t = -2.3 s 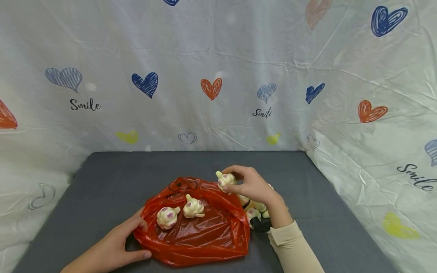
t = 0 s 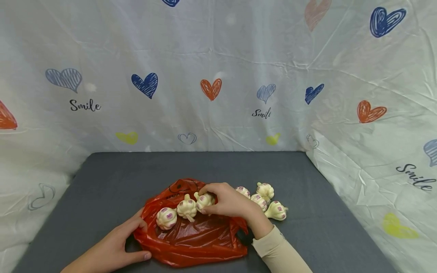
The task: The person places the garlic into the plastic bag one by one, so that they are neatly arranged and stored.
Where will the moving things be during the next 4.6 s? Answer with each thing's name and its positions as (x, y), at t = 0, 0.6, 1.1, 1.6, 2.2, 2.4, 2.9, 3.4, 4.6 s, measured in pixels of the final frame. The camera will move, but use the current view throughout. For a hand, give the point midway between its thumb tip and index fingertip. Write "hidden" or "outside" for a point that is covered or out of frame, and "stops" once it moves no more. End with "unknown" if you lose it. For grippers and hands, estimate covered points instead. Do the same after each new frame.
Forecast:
white garlic bulb: (204, 202) (196, 210) stops
right hand: (197, 204) (187, 213) (187, 212) (187, 213) (188, 214) (188, 214) (189, 215) (188, 214) (196, 199)

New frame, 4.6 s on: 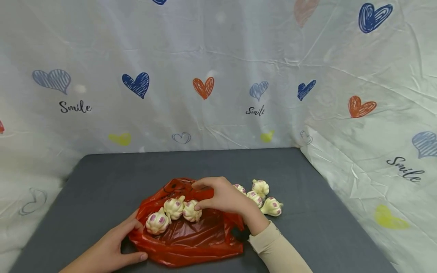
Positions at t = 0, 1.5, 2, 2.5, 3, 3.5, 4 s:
white garlic bulb: (239, 189) (239, 189) (237, 192) (237, 190) (235, 187) (232, 182) (224, 185)
left hand: (143, 245) (143, 245) (143, 245) (144, 244) (146, 239) (145, 223) (143, 220)
right hand: (191, 198) (229, 186) (231, 191) (230, 190) (230, 185) (225, 182) (217, 184)

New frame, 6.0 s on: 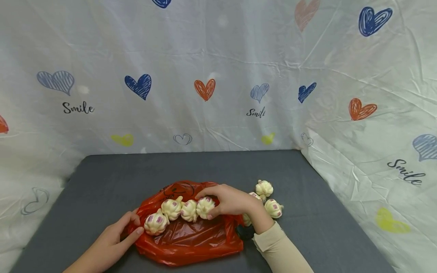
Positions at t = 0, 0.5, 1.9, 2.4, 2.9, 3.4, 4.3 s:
right hand: (198, 209) (197, 211) (197, 212) (197, 212) (201, 205) (219, 189) (251, 173)

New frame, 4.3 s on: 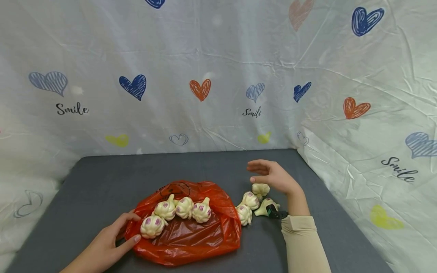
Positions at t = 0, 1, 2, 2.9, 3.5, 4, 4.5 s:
white garlic bulb: (260, 189) (260, 187) (261, 187) (261, 183) (261, 179) (258, 176) (250, 174)
right hand: (248, 172) (251, 181) (252, 180) (253, 175) (252, 173) (249, 170) (240, 171)

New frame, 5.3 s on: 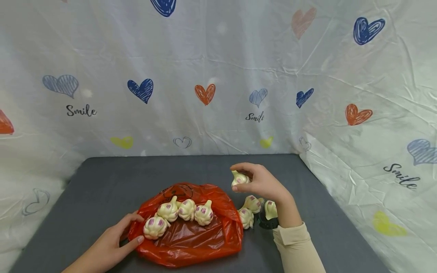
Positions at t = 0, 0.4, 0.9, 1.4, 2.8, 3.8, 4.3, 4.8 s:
white garlic bulb: (240, 181) (234, 184) (224, 190) (215, 198) (192, 219) (180, 232) (178, 237) (177, 237)
right hand: (229, 179) (223, 183) (212, 190) (203, 198) (178, 223) (165, 238) (162, 242) (161, 242)

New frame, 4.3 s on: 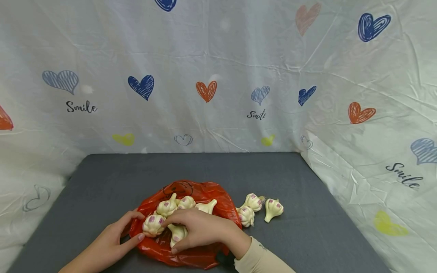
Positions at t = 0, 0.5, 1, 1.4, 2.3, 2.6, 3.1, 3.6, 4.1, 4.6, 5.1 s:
right hand: (163, 239) (162, 239) (164, 237) (165, 235) (180, 212) (188, 203) (201, 193) (212, 185) (219, 182) (222, 183) (225, 185)

